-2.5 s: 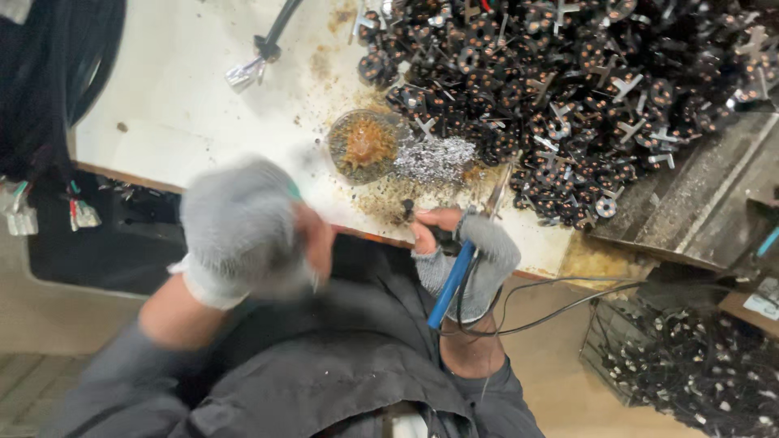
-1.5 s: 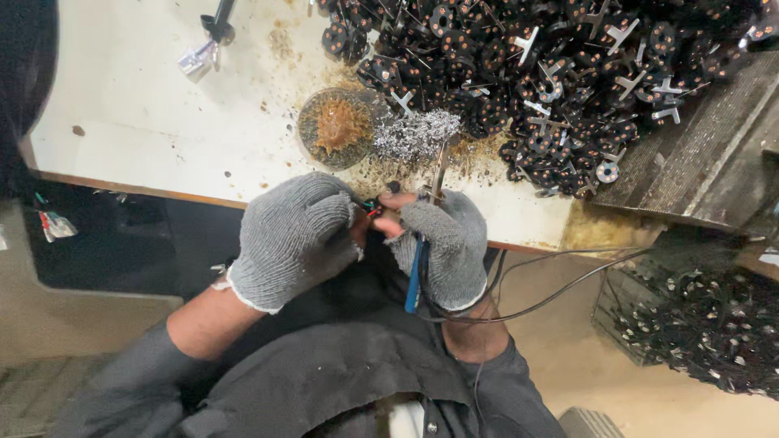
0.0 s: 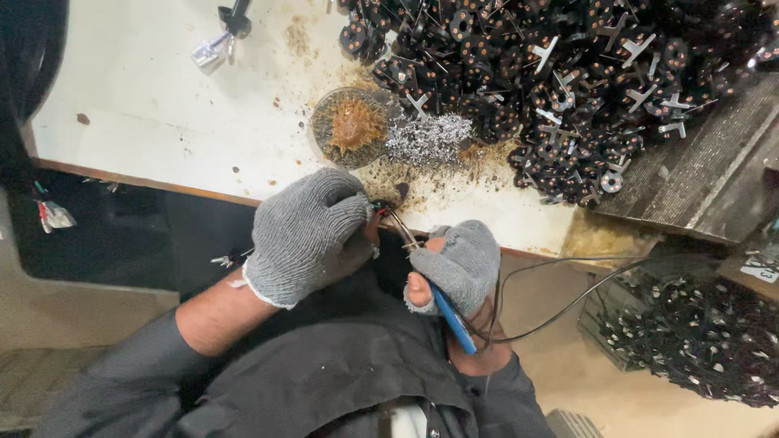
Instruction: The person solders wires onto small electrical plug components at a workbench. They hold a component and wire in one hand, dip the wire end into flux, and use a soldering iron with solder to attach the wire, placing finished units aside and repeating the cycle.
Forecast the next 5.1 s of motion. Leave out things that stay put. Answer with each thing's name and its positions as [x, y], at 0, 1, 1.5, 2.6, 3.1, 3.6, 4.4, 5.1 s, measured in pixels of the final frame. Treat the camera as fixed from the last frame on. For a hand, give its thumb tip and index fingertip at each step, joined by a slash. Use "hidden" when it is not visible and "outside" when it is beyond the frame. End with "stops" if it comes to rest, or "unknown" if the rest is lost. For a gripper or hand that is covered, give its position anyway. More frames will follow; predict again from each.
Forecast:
blue-handled soldering iron: [432, 285] [425, 280] [436, 282] [427, 287] [440, 285] [547, 230] [560, 217] [469, 242]
round black plug component: hidden hidden hidden hidden hidden hidden [512, 156] [424, 209]
right hand: [403, 276]/[414, 260] [399, 274]/[408, 258] [416, 275]/[422, 257] [404, 275]/[406, 263] [413, 276]/[422, 262] [520, 208]/[557, 199] [504, 169]/[559, 182] [430, 209]/[435, 208]

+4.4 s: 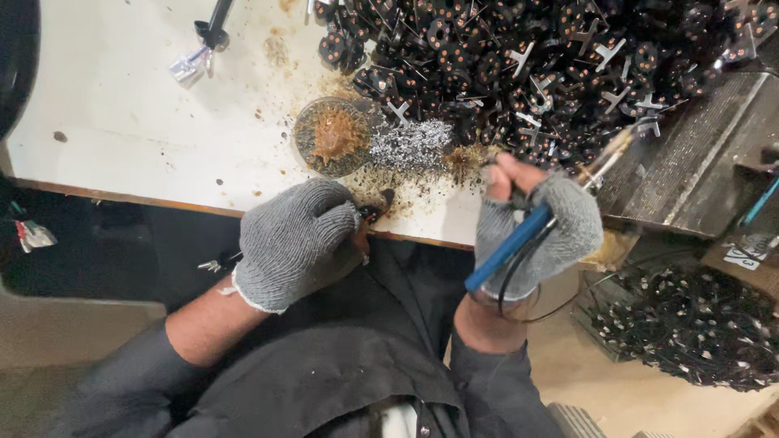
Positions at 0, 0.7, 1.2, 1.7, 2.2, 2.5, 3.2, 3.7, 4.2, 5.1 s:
blue-handled soldering iron: [540, 217] [454, 243] [416, 233] [438, 232] [440, 222] [436, 218] [433, 220] [461, 250] [447, 255] [451, 274]
black cable with red and green wires: [359, 217] [360, 218] [361, 218] [315, 260] hidden hidden hidden hidden hidden hidden
round black plug component: [492, 158] [409, 212] [405, 185] [404, 187] [399, 186] [399, 183] [389, 186] stops
black cable with red and green wires: hidden hidden hidden hidden hidden hidden outside [330, 243] [361, 257] [360, 244]
left hand: [361, 238]/[352, 226] [361, 232]/[352, 224] [358, 238]/[353, 222] [287, 272]/[281, 232] [533, 59]/[634, 1] outside [18, 98]/outside [299, 265]/[291, 263] [366, 276]/[359, 260] [339, 270]/[344, 257]
right hand: [485, 171]/[538, 183] [415, 212]/[420, 211] [394, 221]/[380, 212] [406, 208]/[416, 198] [416, 197]/[409, 186] [425, 191]/[411, 172] [383, 202]/[407, 192] [391, 265]/[440, 221] [381, 254]/[380, 248] [385, 257]/[394, 253]

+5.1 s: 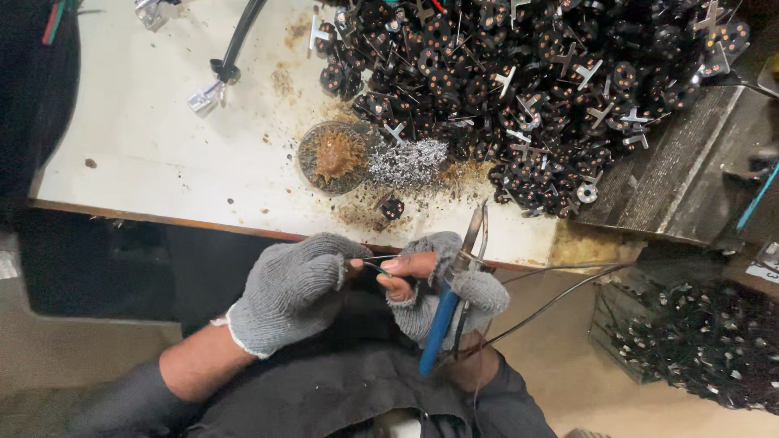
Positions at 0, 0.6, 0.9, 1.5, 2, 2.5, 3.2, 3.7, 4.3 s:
blue-handled soldering iron: [453, 290] [460, 269] [456, 279] [452, 259] [455, 283] [466, 248] [440, 250] [439, 260] [422, 301]
round black plug component: [392, 208] [392, 208] [392, 208] [392, 208] [392, 208] [392, 208] [388, 205] [362, 230] [363, 230]
black cable with red and green wires: [363, 262] [337, 268] [365, 265] [362, 284] [366, 271] [274, 199] [233, 234] [341, 251] [347, 251]
left hand: [343, 287]/[347, 274] [344, 281]/[349, 238] [366, 270]/[362, 262] [362, 293]/[359, 279] [364, 282]/[359, 271] [297, 190]/[278, 192] [278, 222]/[258, 217] [354, 262]/[334, 247] [356, 246]/[335, 248]
right hand: [387, 273]/[397, 270] [406, 289]/[446, 263] [389, 279]/[457, 266] [389, 272]/[405, 262] [391, 280]/[415, 266] [408, 232]/[468, 229] [385, 230]/[408, 211] [402, 268]/[426, 239] [392, 295]/[405, 280]

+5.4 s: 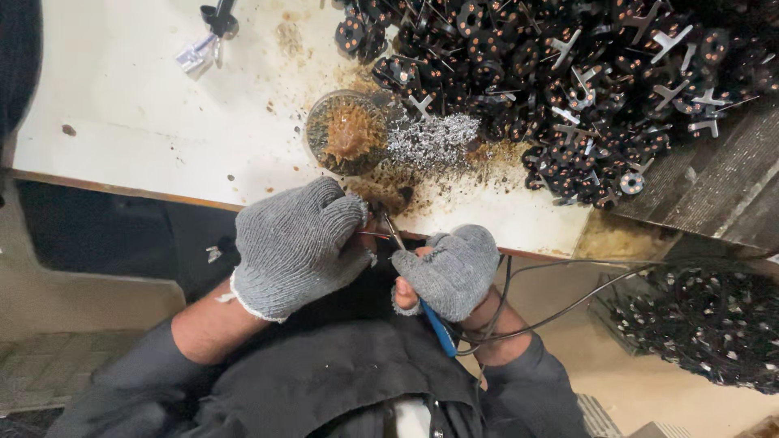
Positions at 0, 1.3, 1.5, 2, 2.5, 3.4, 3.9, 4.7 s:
blue-handled soldering iron: [421, 290] [427, 298] [427, 294] [459, 280] [456, 294] [450, 284] [450, 239] [464, 264]
round black plug component: [375, 209] [378, 210] [379, 208] [380, 209] [380, 209] [379, 209] [385, 214] [389, 226]
black cable with red and green wires: [362, 231] [363, 229] [363, 227] [364, 227] [363, 225] [362, 227] [365, 228] [363, 249]
left hand: [371, 232]/[349, 228] [370, 234]/[353, 226] [370, 234]/[350, 224] [371, 238]/[353, 223] [372, 235]/[356, 220] [371, 235]/[353, 220] [365, 235]/[352, 221] [372, 261]/[364, 246]
right hand: [397, 286]/[397, 266] [403, 288]/[398, 268] [397, 293]/[401, 263] [441, 248]/[450, 236] [427, 287]/[431, 261] [410, 283]/[421, 259] [395, 231]/[408, 218] [403, 238]/[406, 234]

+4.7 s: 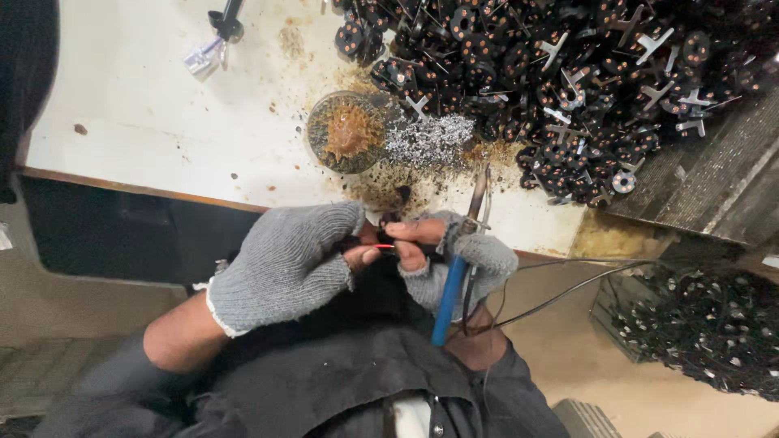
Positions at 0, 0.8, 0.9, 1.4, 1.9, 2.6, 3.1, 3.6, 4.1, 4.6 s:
blue-handled soldering iron: [460, 260] [454, 270] [465, 280] [463, 245] [466, 246] [463, 268] [427, 242] [426, 248] [422, 249] [435, 288]
round black plug component: [387, 224] [342, 239] [298, 199] [291, 57] [279, 50] [401, 227] [378, 206] stops
black cable with red and green wires: [363, 246] [355, 269] [311, 237] [276, 136] [271, 133] [364, 268] [368, 217] stops
left hand: [371, 257]/[364, 244] [365, 275]/[360, 281] [337, 238]/[316, 259] [314, 148]/[294, 146] [314, 142]/[285, 144] [377, 307]/[358, 288] [363, 238]/[353, 224] [362, 236]/[355, 220] [368, 223]/[357, 220] [371, 218]/[358, 218]
right hand: [401, 235]/[404, 231] [386, 266]/[396, 255] [397, 239]/[406, 230] [408, 212]/[442, 213] [411, 206]/[429, 212] [393, 245]/[417, 221] [379, 226]/[390, 202] [379, 228]/[401, 223] [380, 224]/[390, 212] [395, 285]/[404, 256]

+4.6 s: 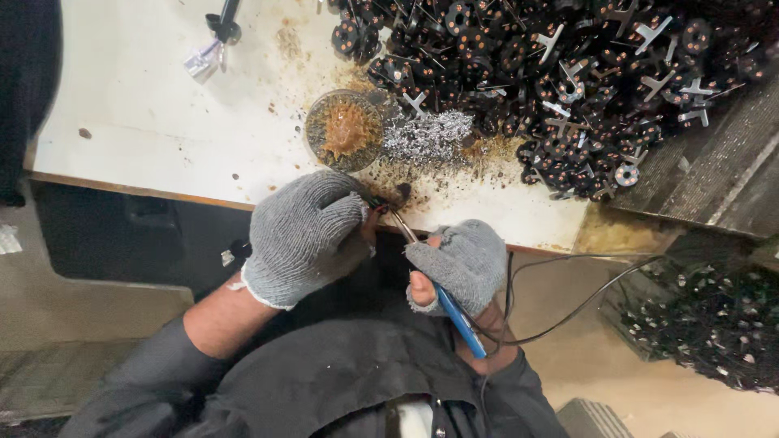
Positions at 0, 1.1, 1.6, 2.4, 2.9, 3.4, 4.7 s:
blue-handled soldering iron: [437, 285] [432, 287] [439, 285] [442, 286] [441, 286] [439, 285] [453, 283]
left hand: [372, 217]/[358, 217] [370, 235]/[361, 218] [371, 230]/[363, 218] [372, 233]/[364, 217] [374, 223]/[363, 218] [373, 230]/[364, 217] [370, 233]/[361, 217]
right hand: [396, 282]/[406, 253] [405, 275]/[408, 252] [410, 276]/[415, 252] [414, 278]/[416, 254] [412, 277]/[415, 254] [409, 276]/[414, 251] [423, 271]/[428, 251]

